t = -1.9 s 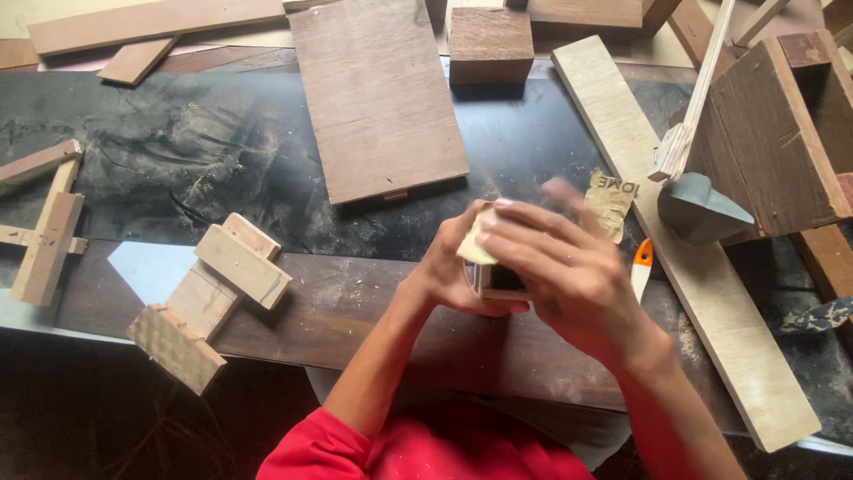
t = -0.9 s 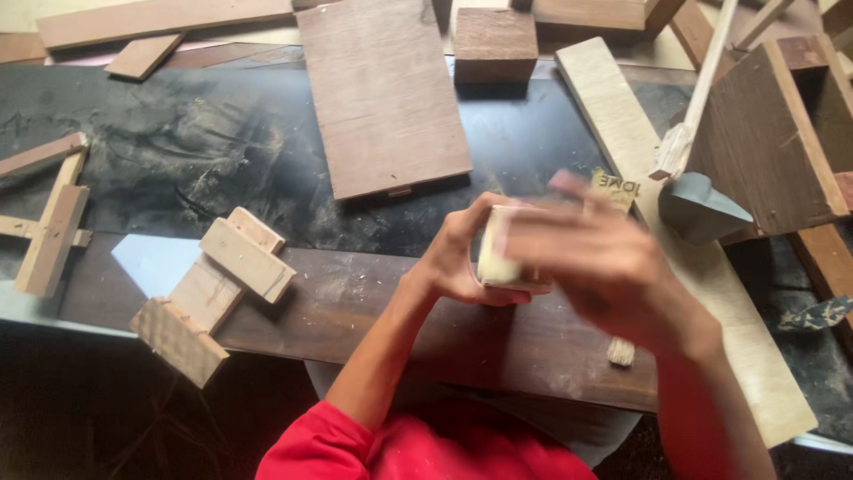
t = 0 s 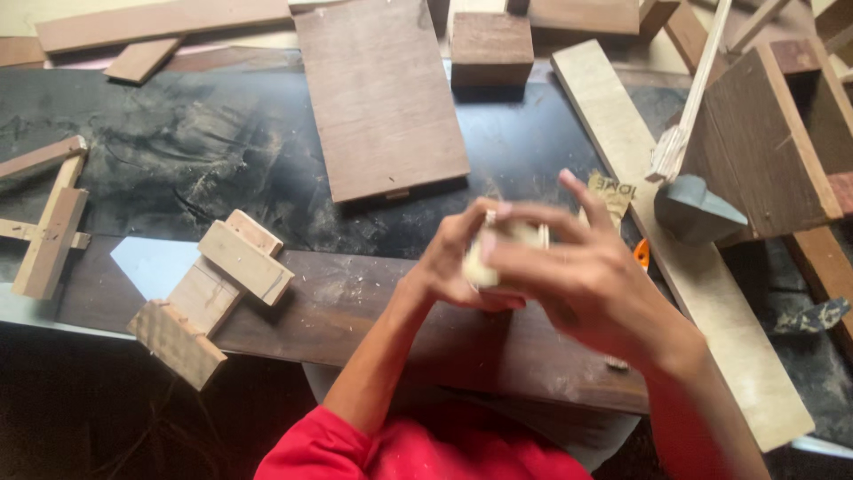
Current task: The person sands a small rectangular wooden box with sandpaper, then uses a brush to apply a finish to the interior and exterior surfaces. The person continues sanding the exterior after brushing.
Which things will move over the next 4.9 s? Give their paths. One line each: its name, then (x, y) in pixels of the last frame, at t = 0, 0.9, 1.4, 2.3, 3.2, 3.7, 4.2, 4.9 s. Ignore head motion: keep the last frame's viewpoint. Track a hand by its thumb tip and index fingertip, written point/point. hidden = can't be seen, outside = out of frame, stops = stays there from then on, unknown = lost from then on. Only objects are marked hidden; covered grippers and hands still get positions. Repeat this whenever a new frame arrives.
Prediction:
small rectangular wooden box: (507, 256) (509, 252) (514, 251) (503, 249) (514, 236) (512, 220) (516, 244) (514, 255)
folded black and tan sandpaper: (482, 261) (531, 219) (537, 302) (535, 256) (593, 222) (602, 250) (585, 254) (502, 284)
left hand: (520, 302)/(516, 212) (514, 298)/(514, 214) (514, 300)/(519, 217) (515, 299)/(517, 214) (479, 250)/(449, 193) (497, 257)/(422, 179) (527, 298)/(503, 200) (522, 308)/(502, 218)
right hand: (518, 274)/(486, 269) (568, 244)/(536, 228) (561, 323)/(527, 311) (554, 269)/(535, 265) (602, 233)/(597, 215) (607, 264)/(602, 241) (585, 272)/(579, 250) (544, 281)/(498, 270)

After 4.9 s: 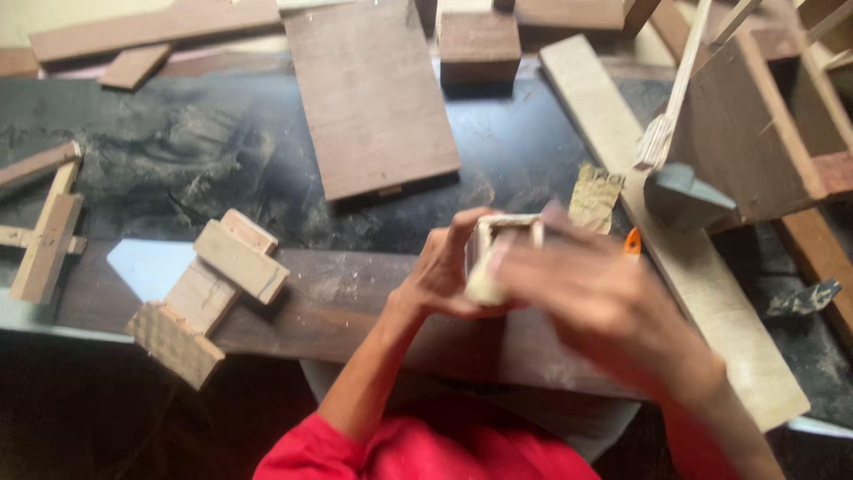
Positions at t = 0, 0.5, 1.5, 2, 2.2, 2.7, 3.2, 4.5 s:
small rectangular wooden box: (504, 251) (497, 271) (498, 256) (496, 251) (491, 247) (495, 245) (500, 248) (496, 256)
folded black and tan sandpaper: (489, 277) (469, 247) (514, 273) (521, 279) (516, 258) (537, 299) (559, 237) (556, 258)
right hand: (530, 273)/(484, 264) (518, 256)/(473, 246) (545, 289)/(516, 275) (537, 279)/(516, 274) (550, 261)/(523, 257) (568, 312)/(540, 297) (571, 256)/(557, 231) (558, 247)/(559, 225)

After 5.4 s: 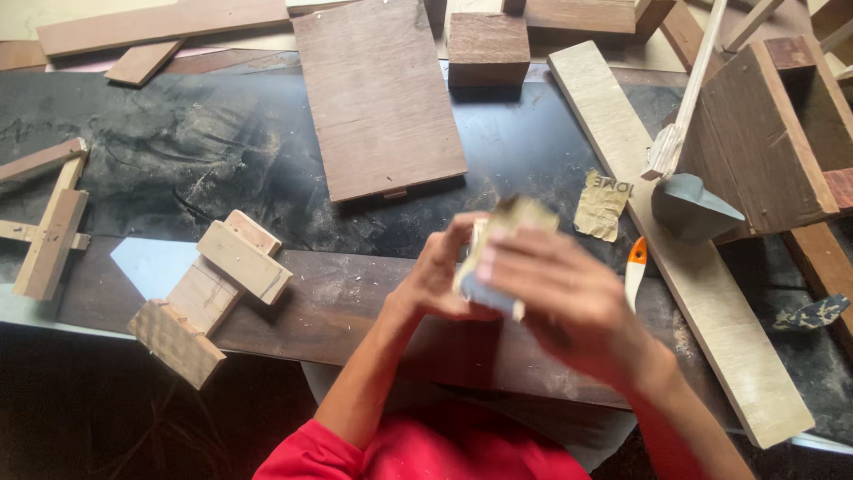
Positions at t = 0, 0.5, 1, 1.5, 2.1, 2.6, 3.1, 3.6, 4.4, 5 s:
small rectangular wooden box: (496, 261) (504, 249) (509, 253) (512, 248) (482, 261) (503, 283) (509, 279) stops
folded black and tan sandpaper: (501, 260) (524, 317) (592, 316) (572, 337) (637, 269) (593, 250) stops
paintbrush with orange-tipped handle: (634, 280) (634, 280) (634, 280) (634, 280) (634, 280) (632, 279) (794, 272) hidden hidden hidden
left hand: (504, 304)/(497, 216) (508, 300)/(502, 217) (512, 302)/(506, 216) (512, 295)/(506, 211) (497, 307)/(489, 210) (507, 329)/(499, 237) (514, 329)/(515, 236) (514, 327)/(516, 233) stops
right hand: (507, 291)/(482, 270) (509, 327)/(494, 291) (539, 298)/(546, 256) (529, 310)/(521, 284) (602, 269)/(635, 224) (607, 283)/(624, 278) (716, 267)/(751, 242) (655, 274)/(696, 236) (641, 291)/(652, 246) (631, 257)/(653, 221)

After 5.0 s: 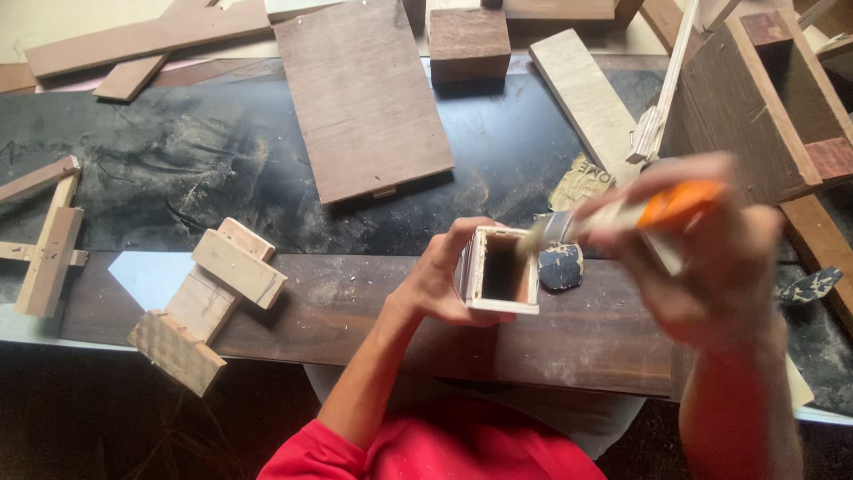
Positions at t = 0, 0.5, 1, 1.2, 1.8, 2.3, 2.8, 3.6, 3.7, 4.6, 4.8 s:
paintbrush with orange-tipped handle: hidden hidden hidden (622, 193) hidden hidden hidden hidden hidden (575, 291) (599, 253)
left hand: (507, 318)/(499, 228) (504, 317)/(499, 230) (506, 315)/(499, 229) (505, 318)/(500, 227) (506, 316)/(498, 225) (508, 315)/(499, 225) (508, 318)/(500, 223) (509, 319)/(499, 225) (507, 318)/(498, 225) (493, 288)/(502, 216) (499, 286)/(510, 213)
right hand: (601, 243)/(617, 206) (565, 273)/(573, 221) (609, 221)/(639, 188) (613, 191)/(636, 167) (573, 247)/(586, 231) (653, 216)/(657, 207) (584, 277)/(585, 263) (584, 266)/(586, 262) (551, 281)/(561, 283) (540, 293)/(550, 274) (566, 261)/(569, 245)

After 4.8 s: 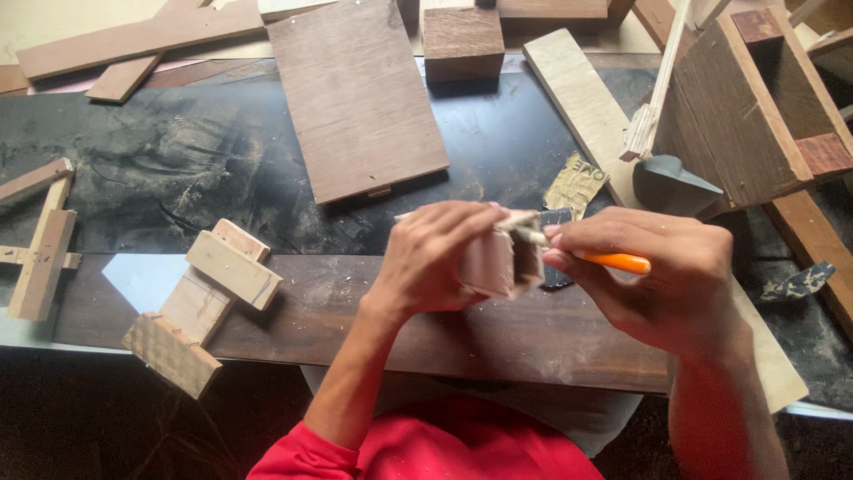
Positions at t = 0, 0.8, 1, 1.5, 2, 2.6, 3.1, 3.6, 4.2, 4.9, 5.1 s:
small rectangular wooden box: (493, 253) (486, 249) (484, 244) (476, 223) (469, 237) (453, 224) (462, 234) (465, 241) (460, 239) (459, 236) (453, 232)
paintbrush with orange-tipped handle: (581, 251) (605, 231) (613, 232) (622, 237) (555, 202) (550, 158) (532, 183) (534, 169) (538, 239) (558, 166) (571, 203)
left hand: (494, 284)/(504, 210) (489, 281)/(494, 207) (491, 278)/(486, 200) (436, 230)/(411, 176) (408, 225)/(433, 174) (387, 169)/(450, 147) (400, 177)/(459, 159) (407, 182)/(465, 162) (403, 181)/(461, 158) (396, 182)/(456, 155) (387, 181)/(447, 151)
right hand: (560, 258)/(563, 242) (590, 229)/(595, 222) (596, 219)/(599, 215) (640, 218)/(643, 220) (566, 181)/(557, 185) (578, 136)/(563, 143) (543, 165)/(537, 172) (555, 165)/(546, 161) (538, 227)/(529, 228) (585, 158)/(575, 163) (581, 169)/(572, 181)

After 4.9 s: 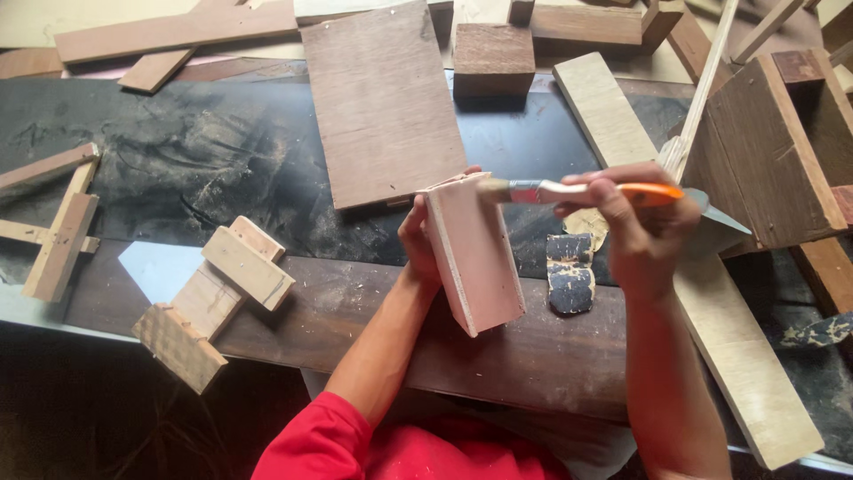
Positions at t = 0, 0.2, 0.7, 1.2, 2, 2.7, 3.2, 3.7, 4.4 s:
small rectangular wooden box: (473, 253) (467, 248) (469, 248) (466, 246) (457, 239) (453, 233) (449, 230) (449, 233) (456, 233)
paintbrush with orange-tipped handle: (580, 192) (590, 231) (597, 216) (583, 197) (564, 220) (569, 223) (577, 243) (549, 223) (562, 221)
left hand: (415, 195)/(476, 172) (406, 193)/(468, 167) (407, 192)/(466, 166) (402, 194)/(462, 164) (389, 192)/(448, 160) (380, 191)/(441, 156) (374, 190)/(432, 154) (376, 192)/(432, 157) (385, 191)/(444, 160)
right hand: (608, 186)/(597, 191) (603, 197)/(593, 209) (614, 190)/(600, 196) (611, 194)/(596, 200) (585, 205)/(573, 214) (587, 211)/(575, 222) (572, 217)/(561, 230) (567, 217)/(557, 221) (584, 214)/(571, 215)

